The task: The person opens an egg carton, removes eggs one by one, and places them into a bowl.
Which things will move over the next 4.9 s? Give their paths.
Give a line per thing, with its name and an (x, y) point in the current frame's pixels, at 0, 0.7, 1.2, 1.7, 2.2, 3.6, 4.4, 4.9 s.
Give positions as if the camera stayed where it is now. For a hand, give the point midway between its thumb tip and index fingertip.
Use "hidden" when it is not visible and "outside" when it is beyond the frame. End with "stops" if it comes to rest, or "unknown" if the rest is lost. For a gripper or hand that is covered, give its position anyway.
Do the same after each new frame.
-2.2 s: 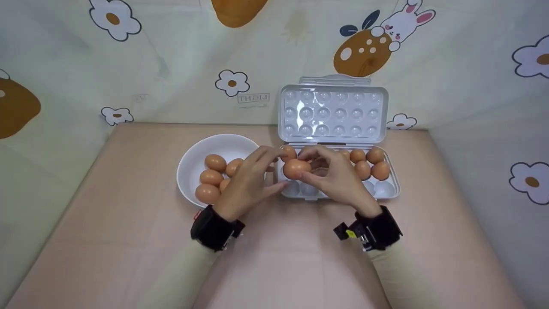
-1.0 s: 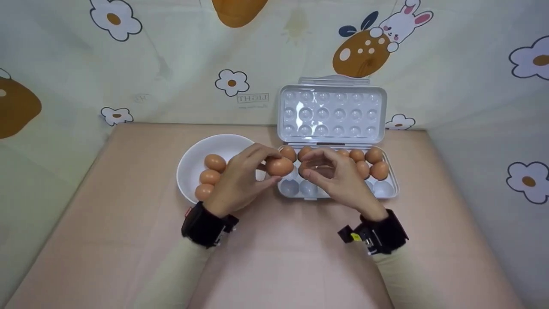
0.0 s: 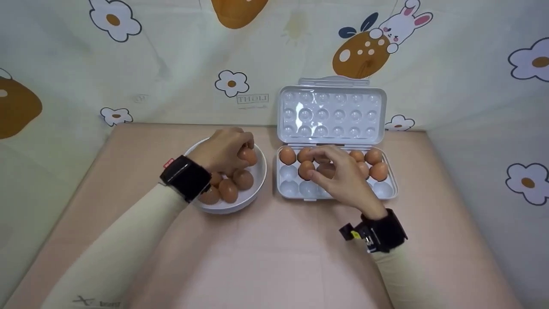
left hand: (246, 161) (246, 168) (246, 174) (245, 174) (262, 159) (283, 170) (283, 169) (283, 165)

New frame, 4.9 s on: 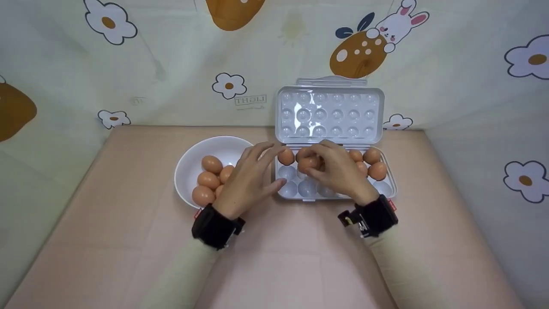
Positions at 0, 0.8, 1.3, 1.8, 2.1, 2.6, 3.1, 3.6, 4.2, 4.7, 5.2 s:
brown egg: (309, 164) (305, 169) (301, 173) (297, 175) (293, 173) (271, 156) (248, 144) (227, 153) (226, 157) stops
left hand: (282, 166) (290, 171) (294, 173) (298, 178) (294, 176) (270, 159) (250, 149) (229, 155) (228, 158) (229, 159) (242, 150)
right hand: (300, 165) (300, 169) (299, 173) (296, 175) (300, 171) (314, 163) stops

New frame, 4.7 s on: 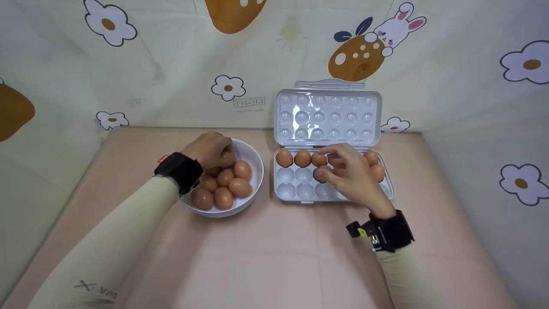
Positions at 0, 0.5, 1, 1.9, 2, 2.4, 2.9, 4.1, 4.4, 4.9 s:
left hand: (228, 161) (241, 152) (276, 160) (291, 177) (291, 177) (291, 177) (291, 177) (291, 173) (293, 173) (299, 176)
right hand: (315, 166) (316, 165) (318, 165) (322, 169) (321, 169) (316, 171) (315, 178) (312, 168) (312, 170) (309, 174)

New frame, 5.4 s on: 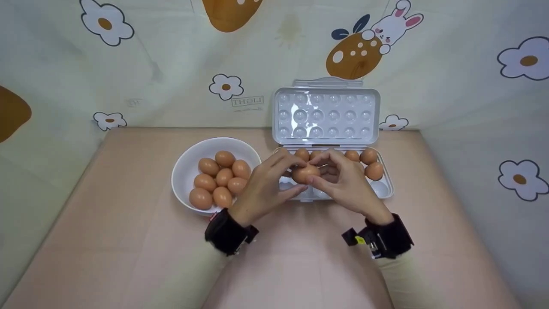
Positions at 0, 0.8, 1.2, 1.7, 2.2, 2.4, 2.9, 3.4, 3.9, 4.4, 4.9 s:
brown egg: (305, 173) (296, 170) (270, 154) (238, 145) (210, 153) (202, 157) (193, 168) (194, 170) stops
left hand: (303, 178) (295, 173) (269, 156) (237, 149) (209, 157) (202, 161) (193, 168) (196, 168) (194, 171) (207, 167) (253, 167)
right hand: (305, 174) (309, 170) (316, 165) (320, 164) (320, 165) (322, 165) (323, 165) (322, 165) (322, 165) (326, 164) (328, 164)

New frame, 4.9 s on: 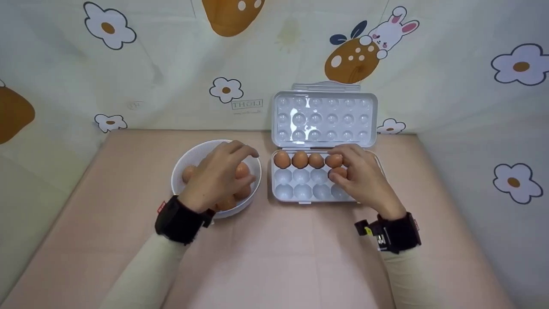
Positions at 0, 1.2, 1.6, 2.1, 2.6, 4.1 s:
brown egg: (337, 174) (336, 175) (336, 175) (333, 172) (309, 170) (276, 166)
left hand: (252, 170) (287, 184) (287, 184) (287, 180) (290, 177) (274, 168)
right hand: (327, 167) (330, 178) (330, 179) (326, 172) (307, 170) (316, 166)

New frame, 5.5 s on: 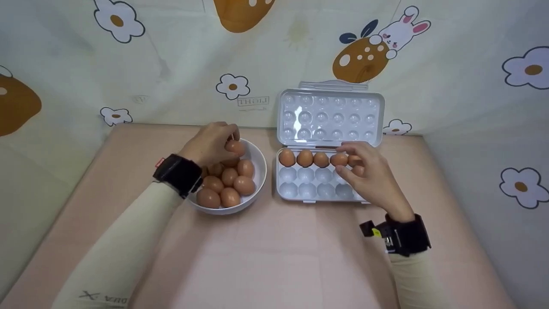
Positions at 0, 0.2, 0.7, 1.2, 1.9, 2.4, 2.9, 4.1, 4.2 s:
brown egg: (235, 148) (235, 150) (241, 153) stops
left hand: (235, 151) (237, 154) (243, 155) (245, 158) (251, 153) (288, 170) (303, 179) stops
right hand: (334, 162) (334, 162) (334, 164) (333, 165) (353, 161) (353, 167) (352, 172) stops

